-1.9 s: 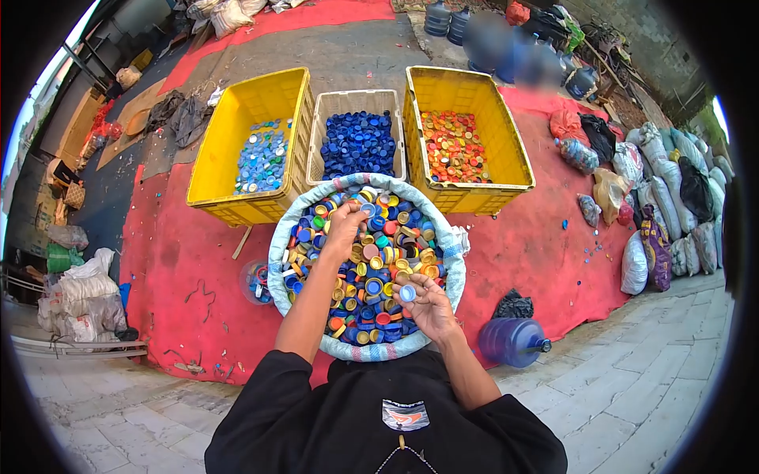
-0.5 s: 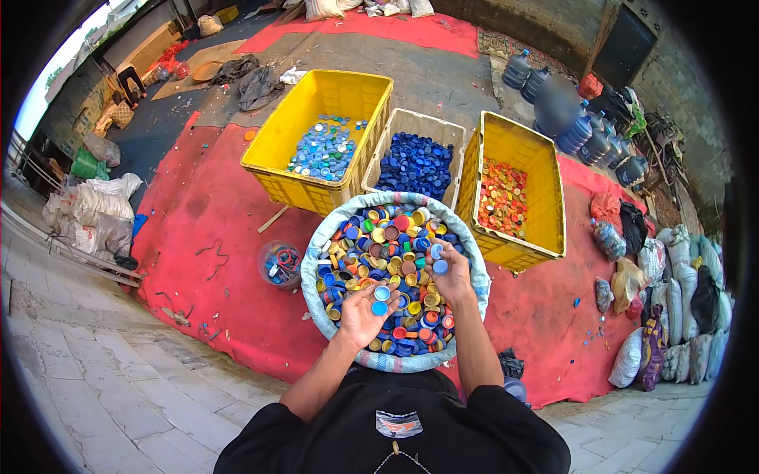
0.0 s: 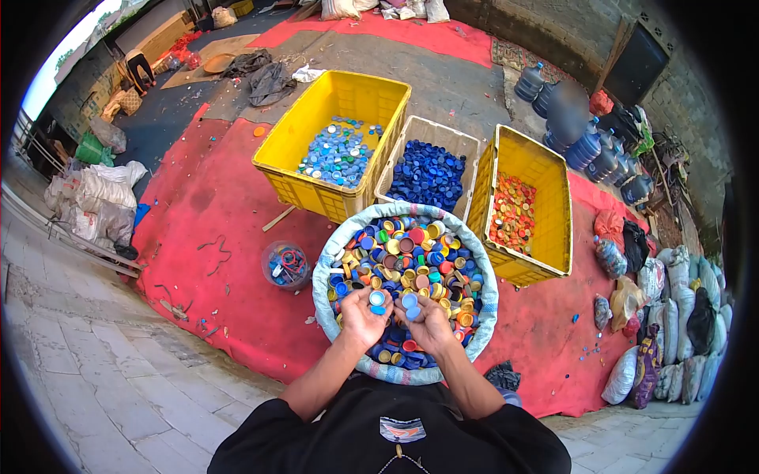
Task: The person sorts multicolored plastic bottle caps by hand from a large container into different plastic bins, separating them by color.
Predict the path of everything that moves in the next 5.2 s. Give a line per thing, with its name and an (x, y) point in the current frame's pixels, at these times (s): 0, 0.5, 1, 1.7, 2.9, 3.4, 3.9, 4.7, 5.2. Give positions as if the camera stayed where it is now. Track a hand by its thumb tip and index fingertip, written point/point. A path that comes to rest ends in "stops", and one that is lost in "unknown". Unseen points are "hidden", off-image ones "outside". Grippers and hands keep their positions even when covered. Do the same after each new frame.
bunch of gold bottle caps: hidden hidden hidden hidden (353, 324) (380, 309) (372, 302) (345, 330) (353, 327)
bunch of gold bottle caps: hidden hidden hidden hidden hidden (458, 341) (442, 336) hidden hidden
left hand: (364, 286)/(379, 283) (302, 190)/(314, 186) (375, 303)/(366, 290) (392, 280)/(388, 257) (375, 320)/(364, 309) (383, 320)/(379, 299) (379, 307)/(375, 296) (341, 320)/(347, 317) (349, 317)/(354, 313)
right hand: (413, 316)/(406, 292) (416, 206)/(420, 196) (434, 337)/(436, 322) (438, 342)/(442, 329) (425, 298)/(438, 286) (467, 329)/(456, 323) (441, 325)/(438, 322) (377, 306)/(387, 291) (376, 304)/(382, 286)

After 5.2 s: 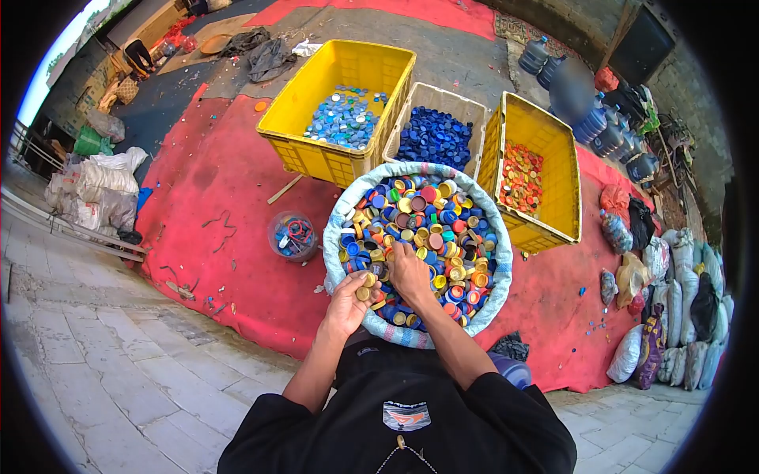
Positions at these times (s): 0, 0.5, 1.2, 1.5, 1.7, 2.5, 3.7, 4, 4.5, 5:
bunch of gold bottle caps: (366, 287) (434, 276) (561, 222) hidden hidden hidden hidden hidden hidden hidden
bunch of gold bottle caps: hidden (487, 277) (568, 245) hidden hidden hidden hidden hidden hidden hidden
bunch of gold bottle caps: hidden hidden hidden hidden hidden hidden hidden hidden (415, 265) (398, 283)
left hand: (363, 276)/(368, 272) (432, 274)/(442, 263) (556, 227)/(559, 215) (523, 209)/(522, 203) (451, 226)/(453, 217) (416, 302)/(416, 296) (451, 263)/(458, 236) (454, 260)/(461, 236) (409, 247)/(422, 248) (412, 269)/(408, 264)
right hand: (390, 263)/(395, 244) (498, 279)/(487, 257) (567, 251)/(569, 236) (557, 252)/(560, 247) (520, 289)/(527, 278) (456, 268)/(471, 246) (502, 314)/(489, 299) (500, 313)/(491, 299) (462, 293)/(475, 279) (454, 283)/(465, 267)

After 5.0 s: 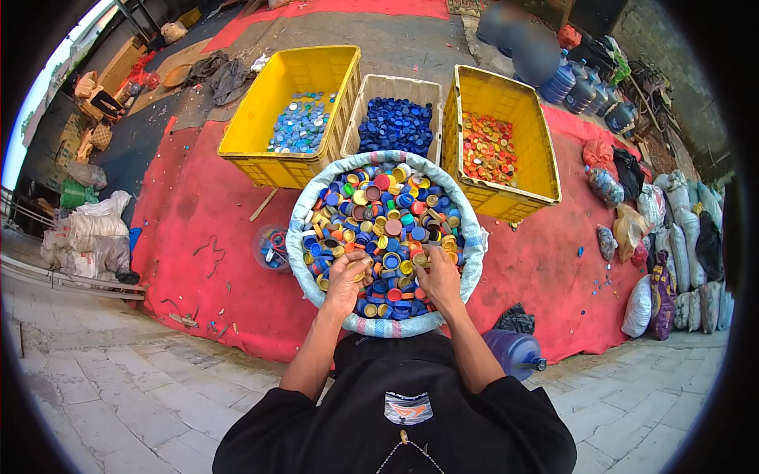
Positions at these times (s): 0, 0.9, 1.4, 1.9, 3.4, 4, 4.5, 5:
bunch of gold bottle caps: hidden (448, 295) (439, 293) (420, 289) (498, 288) hidden hidden hidden
bunch of gold bottle caps: (357, 275) hidden hidden hidden (476, 268) hidden hidden hidden
left hand: (367, 259)/(364, 255) (370, 271)/(367, 261) (366, 277)/(362, 268) (372, 285)/(365, 270) (472, 280)/(483, 257) (462, 145)/(457, 142) (349, 253)/(350, 248) (330, 275)/(329, 272)
right hand: (418, 266)/(426, 248) (456, 296)/(447, 275) (440, 292)/(434, 274) (413, 287)/(413, 278) (492, 297)/(498, 274) (527, 199)/(532, 194) (449, 270)/(457, 251) (385, 253)/(392, 231)

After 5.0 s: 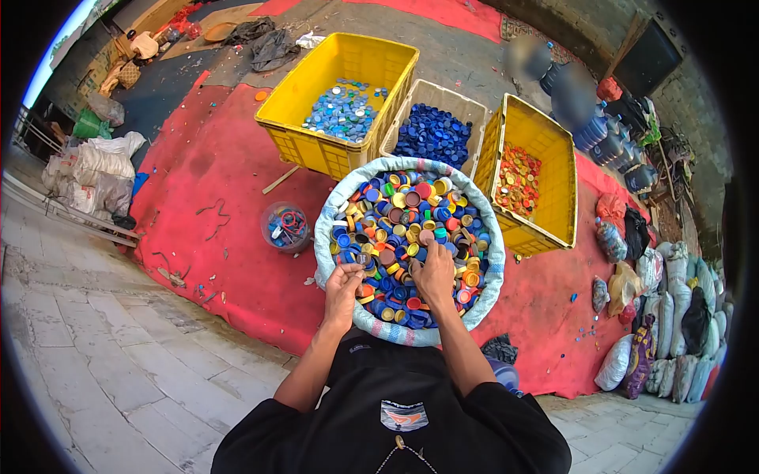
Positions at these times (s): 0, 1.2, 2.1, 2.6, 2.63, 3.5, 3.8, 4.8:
bunch of dark blue bottle caps: hidden hidden hidden (485, 312) (486, 312) hidden hidden (454, 291)
left hand: (362, 272)/(361, 268) (437, 290)/(436, 285) (445, 287)/(442, 288) (435, 275)/(427, 258) (437, 273)/(432, 254) (441, 255)/(443, 247) (372, 257)/(377, 262) (385, 292)/(383, 274)
right hand: (416, 261)/(429, 242) (436, 303)/(447, 283) (444, 304)/(457, 288) (497, 306)/(488, 303) (499, 307)/(490, 305) (460, 294)/(466, 290) (431, 284)/(438, 273) (457, 274)/(454, 265)

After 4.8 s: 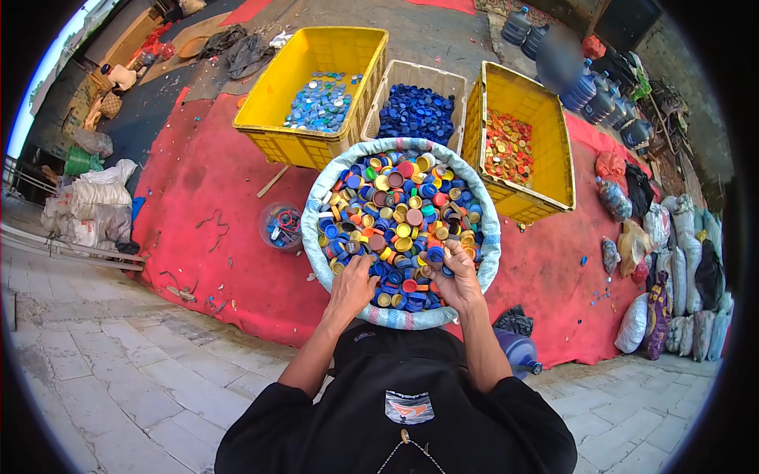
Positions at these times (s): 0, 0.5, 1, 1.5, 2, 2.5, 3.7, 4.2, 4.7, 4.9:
bunch of dark blue bottle caps: (445, 269) (454, 288) (437, 291) (418, 280) (398, 268) (413, 237) hidden hidden hidden hidden
bunch of dark blue bottle caps: hidden hidden hidden (339, 274) (343, 268) (377, 216) hidden hidden hidden hidden
left hand: (377, 278)/(372, 259) (384, 276)/(382, 252) (381, 277)/(380, 250) (328, 263)/(348, 255) (340, 267)/(348, 247) (379, 233)/(384, 203) (328, 269)/(324, 261) (334, 277)/(330, 270) (335, 273)/(332, 267) (345, 272)/(339, 264)
right hand: (445, 250)/(442, 241) (465, 276)/(451, 273) (436, 275)/(430, 273) (402, 271)/(400, 266) (403, 266)/(391, 250) (415, 246)/(412, 217) (399, 269)/(395, 254) (379, 273)/(374, 256) (369, 273)/(364, 259) (380, 268)/(376, 252)

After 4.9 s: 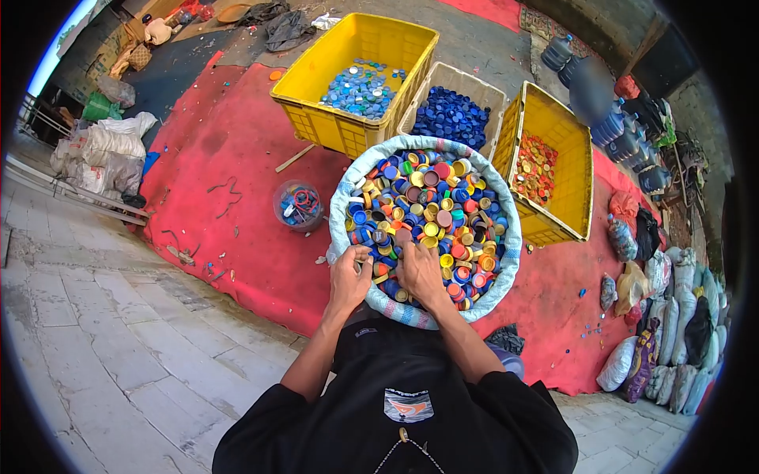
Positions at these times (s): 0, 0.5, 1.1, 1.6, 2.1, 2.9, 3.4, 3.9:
bunch of dark blue bottle caps: hidden hidden (404, 250) (382, 255) hidden hidden hidden hidden
left hand: (371, 261)/(366, 251) (397, 272)/(387, 257) (399, 244)/(406, 244) (380, 243)/(392, 243) (430, 254)/(429, 254) (447, 258)/(452, 253) (452, 254)/(451, 235) (448, 258)/(440, 233)
right hand: (405, 263)/(404, 246) (443, 281)/(452, 261) (445, 278)/(452, 260) (424, 267)/(436, 248) (455, 273)/(473, 249) (459, 278)/(484, 263) (513, 284)/(502, 277) (503, 287)/(496, 280)

